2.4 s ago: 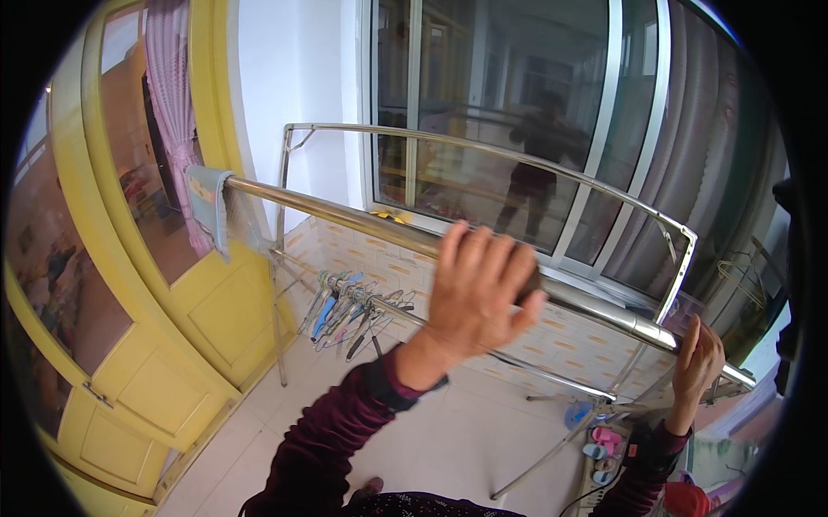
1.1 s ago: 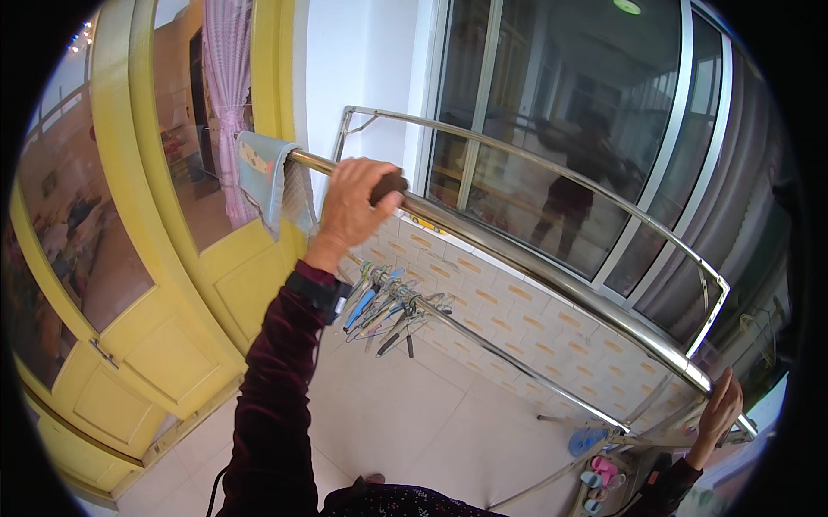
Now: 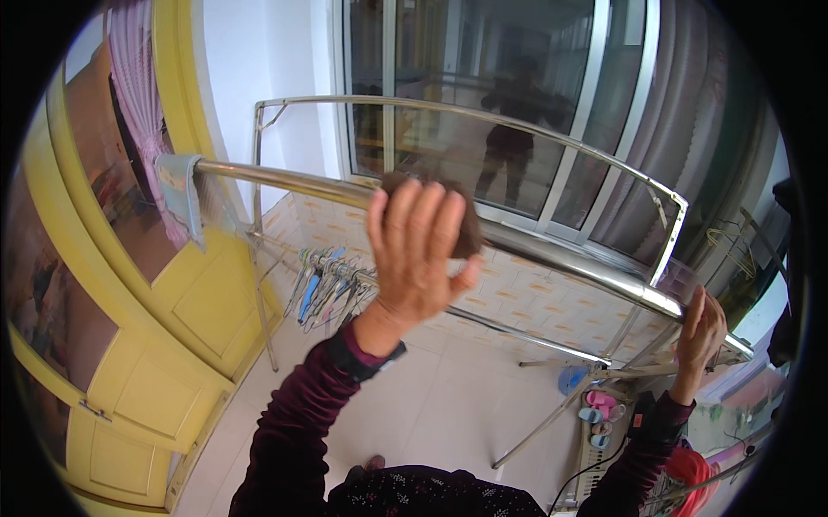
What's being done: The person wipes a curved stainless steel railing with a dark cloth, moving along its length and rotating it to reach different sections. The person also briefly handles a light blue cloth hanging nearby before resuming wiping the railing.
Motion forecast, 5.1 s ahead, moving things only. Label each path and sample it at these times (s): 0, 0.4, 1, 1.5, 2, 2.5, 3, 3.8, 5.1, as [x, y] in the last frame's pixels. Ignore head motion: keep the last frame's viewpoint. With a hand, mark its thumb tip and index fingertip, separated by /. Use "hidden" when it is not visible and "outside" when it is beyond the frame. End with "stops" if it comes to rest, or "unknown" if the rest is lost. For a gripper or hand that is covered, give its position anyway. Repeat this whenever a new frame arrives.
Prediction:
dark brown wiping cloth: [453, 217] [617, 271] [482, 235] [281, 178] [219, 166] [364, 197] [630, 307] [485, 233] [300, 172]
left hand: [485, 258]/[457, 194] [652, 316]/[668, 283] [465, 234]/[477, 191] [285, 191]/[278, 153] [221, 178]/[219, 150] [358, 207]/[365, 168] [617, 275]/[627, 255] [471, 229]/[504, 197] [304, 200]/[301, 175]
right hand: [702, 289]/[698, 298] [697, 286]/[693, 308] [704, 292]/[698, 303] [707, 297]/[702, 309] [713, 298]/[707, 317] [702, 290]/[697, 304] [699, 285]/[689, 312] [703, 289]/[695, 295] [715, 302]/[707, 307]

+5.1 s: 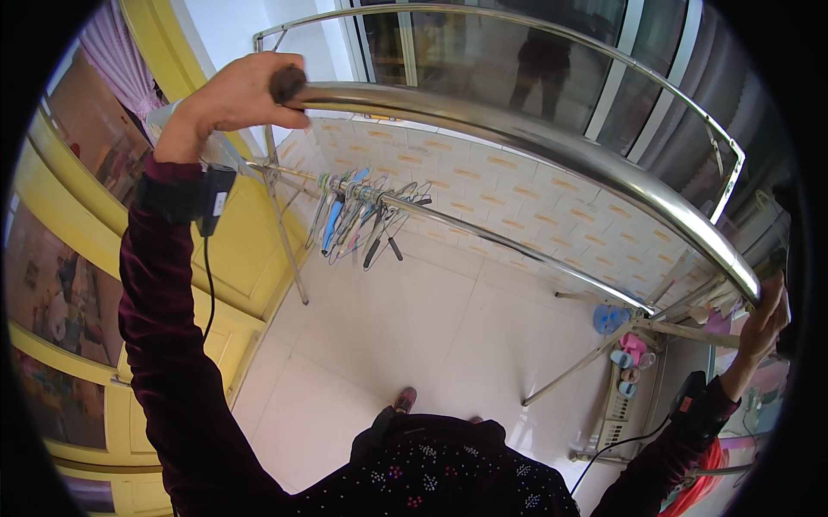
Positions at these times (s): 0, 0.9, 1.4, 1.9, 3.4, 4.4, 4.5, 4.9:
dark brown wiping cloth: [287, 85] [650, 189] [354, 98] [234, 98] [698, 223] [270, 97] [265, 97] [214, 107]
left hand: [296, 118]/[290, 90] [714, 240]/[717, 199] [360, 85]/[336, 58] [246, 103]/[224, 80] [729, 264]/[739, 253] [293, 116]/[265, 69] [282, 115]/[255, 71] [229, 117]/[208, 87]
right hand: [776, 285]/[765, 285] [766, 267]/[760, 266] [767, 269]/[768, 258] [767, 274]/[770, 263] [771, 266]/[758, 292] [770, 274]/[760, 285] [769, 274]/[760, 285] [766, 280]/[762, 280]

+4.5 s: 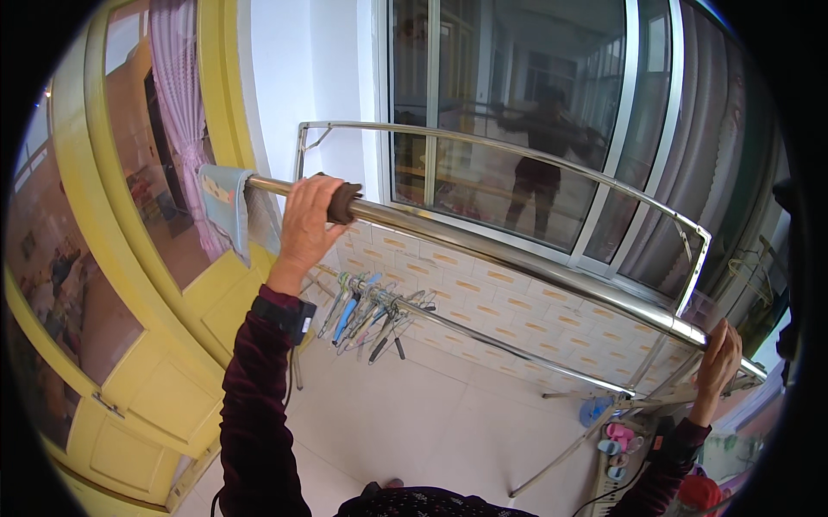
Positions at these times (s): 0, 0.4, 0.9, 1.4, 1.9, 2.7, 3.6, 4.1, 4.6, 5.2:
dark brown wiping cloth: [342, 202] [285, 190] [415, 238] [607, 312] [669, 312] [679, 322] [473, 244] [326, 189] [398, 217] [325, 191]
left hand: [350, 219]/[342, 179] [294, 203]/[283, 171] [474, 200]/[418, 229] [668, 296]/[603, 299] [689, 349]/[712, 322] [697, 362]/[723, 329] [476, 275]/[485, 219] [333, 186]/[326, 177] [411, 216]/[391, 195] [330, 188]/[323, 183]
right hand: [724, 323]/[718, 336] [724, 330]/[722, 332] [721, 325]/[718, 330] [718, 316]/[710, 337] [747, 335]/[737, 325] [756, 378]/[763, 364] [757, 384]/[764, 369] [755, 362]/[763, 349] [666, 299]/[668, 309] [660, 297]/[662, 312]

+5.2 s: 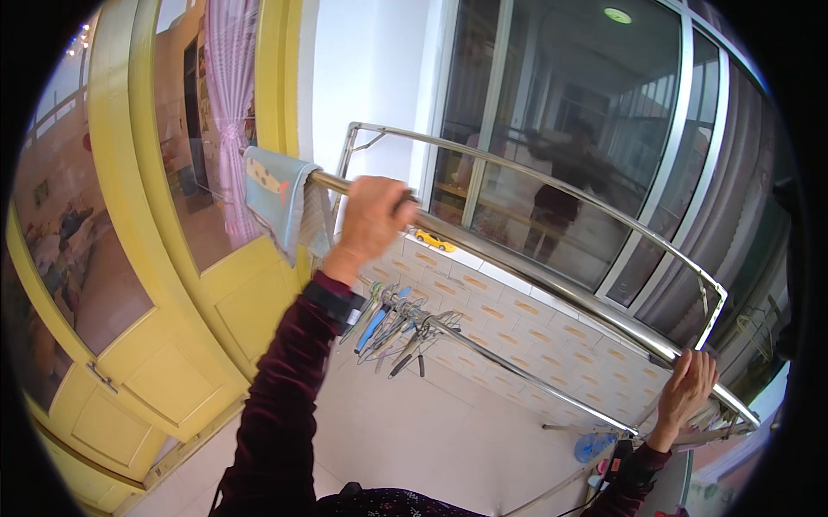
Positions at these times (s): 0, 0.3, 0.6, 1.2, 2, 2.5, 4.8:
dark brown wiping cloth: [405, 204] [384, 194] [490, 255] [249, 249] [270, 283] [351, 339] [308, 171]
light blue cloth with fish print: [277, 196] [277, 196] [277, 196] [277, 196] [358, 233] [643, 386] hidden
left hand: [412, 202]/[403, 196] [388, 185]/[380, 188] [505, 279]/[491, 226] [230, 232]/[248, 227] [248, 268]/[266, 272] [333, 316]/[352, 320] [312, 174]/[305, 158]
right hand: [689, 349]/[687, 362] [689, 348]/[686, 362] [688, 348]/[686, 359] [326, 241]/[341, 223] [431, 258]/[438, 251] [730, 372]/[725, 371] [714, 367]/[716, 366]

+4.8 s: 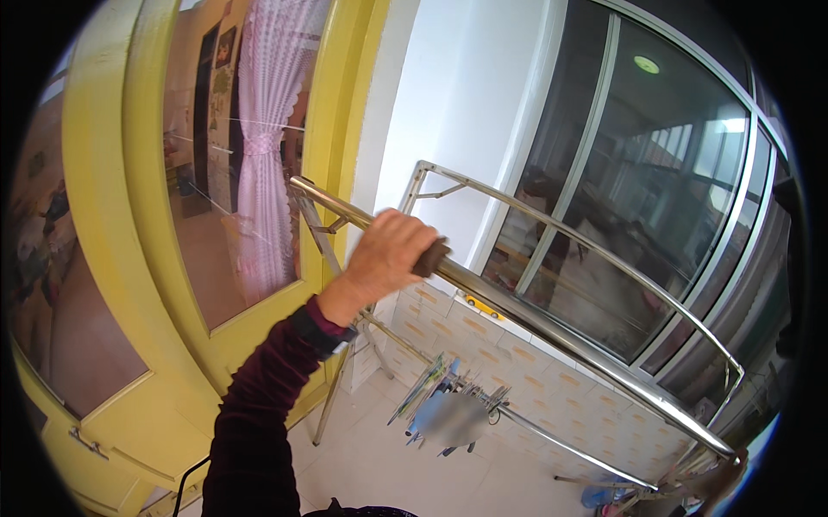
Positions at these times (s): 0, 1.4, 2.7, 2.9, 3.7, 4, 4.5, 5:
dark brown wiping cloth: [431, 257] [539, 325] [313, 190] [353, 214] [569, 341] [511, 321] [356, 213] [375, 220]
left hand: [434, 260]/[433, 237] [529, 318]/[540, 294] [324, 196]/[313, 173] [365, 222]/[355, 193] [601, 379]/[616, 343] [526, 334]/[523, 281] [370, 226]/[360, 199] [392, 222]/[377, 218]
right hand: [740, 447]/[741, 445] [634, 359]/[630, 381] [655, 381]/[647, 394] [651, 376]/[642, 388] [639, 365]/[633, 382] [645, 370]/[636, 383] [648, 373]/[638, 385] [638, 372]/[628, 385]

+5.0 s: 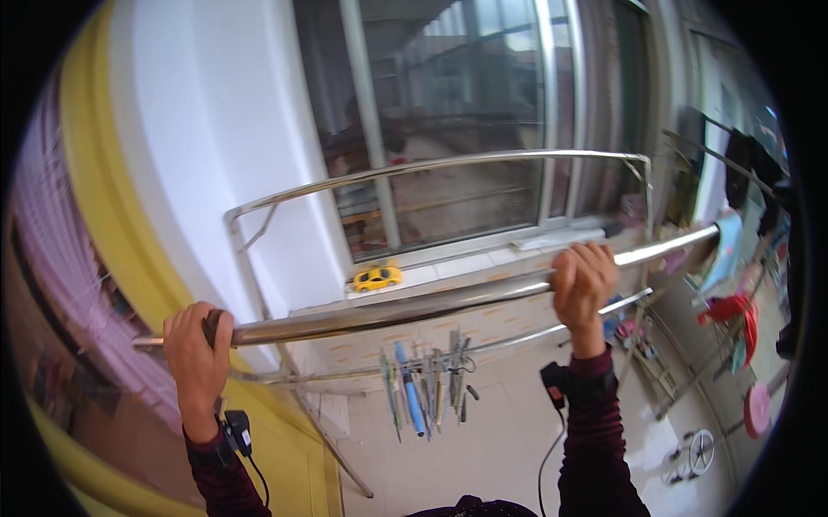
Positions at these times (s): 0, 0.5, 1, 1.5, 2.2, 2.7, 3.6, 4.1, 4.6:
dark brown wiping cloth: [213, 327] [462, 297] [566, 279] [514, 286] [671, 233] [512, 285] [210, 337] [420, 305] [617, 257]
left hand: [227, 316]/[214, 322] [479, 304]/[448, 275] [547, 295]/[577, 234] [397, 332]/[379, 293] [157, 335]/[154, 320] [166, 336]/[162, 323] [177, 331]/[172, 323] [170, 331]/[167, 322] [161, 333]/[162, 322]
right hand: [565, 255]/[565, 271] [549, 252]/[556, 271] [591, 267]/[587, 239] [503, 311]/[523, 259] [684, 227]/[680, 221] [491, 311]/[527, 257] [237, 338]/[217, 314] [436, 309]/[422, 279] [609, 263]/[620, 232]

